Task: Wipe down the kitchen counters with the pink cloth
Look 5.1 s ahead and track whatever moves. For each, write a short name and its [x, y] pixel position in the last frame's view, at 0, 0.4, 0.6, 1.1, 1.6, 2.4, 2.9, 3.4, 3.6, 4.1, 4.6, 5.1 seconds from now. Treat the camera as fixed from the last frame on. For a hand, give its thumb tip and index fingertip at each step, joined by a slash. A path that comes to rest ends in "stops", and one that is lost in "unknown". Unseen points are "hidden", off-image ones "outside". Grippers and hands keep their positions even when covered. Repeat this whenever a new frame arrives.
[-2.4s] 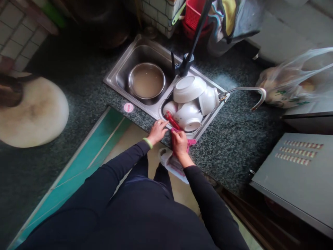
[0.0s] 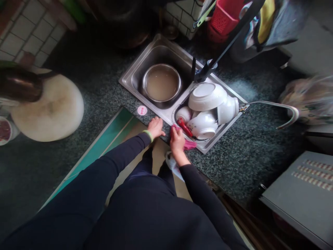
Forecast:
pink cloth: [182, 141] [181, 140] [176, 137] [174, 137] [189, 152] [192, 155] [193, 156] [184, 142] [180, 138] [190, 157] [222, 151] [226, 143]
right hand: [174, 133]/[172, 127] [172, 132]/[171, 126] [170, 131]/[169, 124] [169, 129]/[167, 122] [190, 149]/[189, 141] [194, 152]/[193, 144] [199, 156]/[196, 148] [173, 133]/[170, 126] [166, 128]/[165, 121] [200, 158]/[197, 150] [213, 146]/[219, 139] [225, 128]/[228, 119]

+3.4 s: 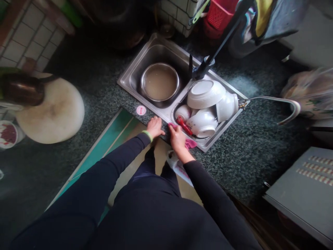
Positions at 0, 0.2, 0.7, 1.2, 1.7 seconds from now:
pink cloth: [184, 141] [180, 137] [191, 156] [223, 149] [227, 141]
right hand: [172, 132]/[170, 125] [165, 128]/[164, 120] [200, 156]/[198, 148] [213, 144]/[219, 137] [226, 126]/[229, 116]

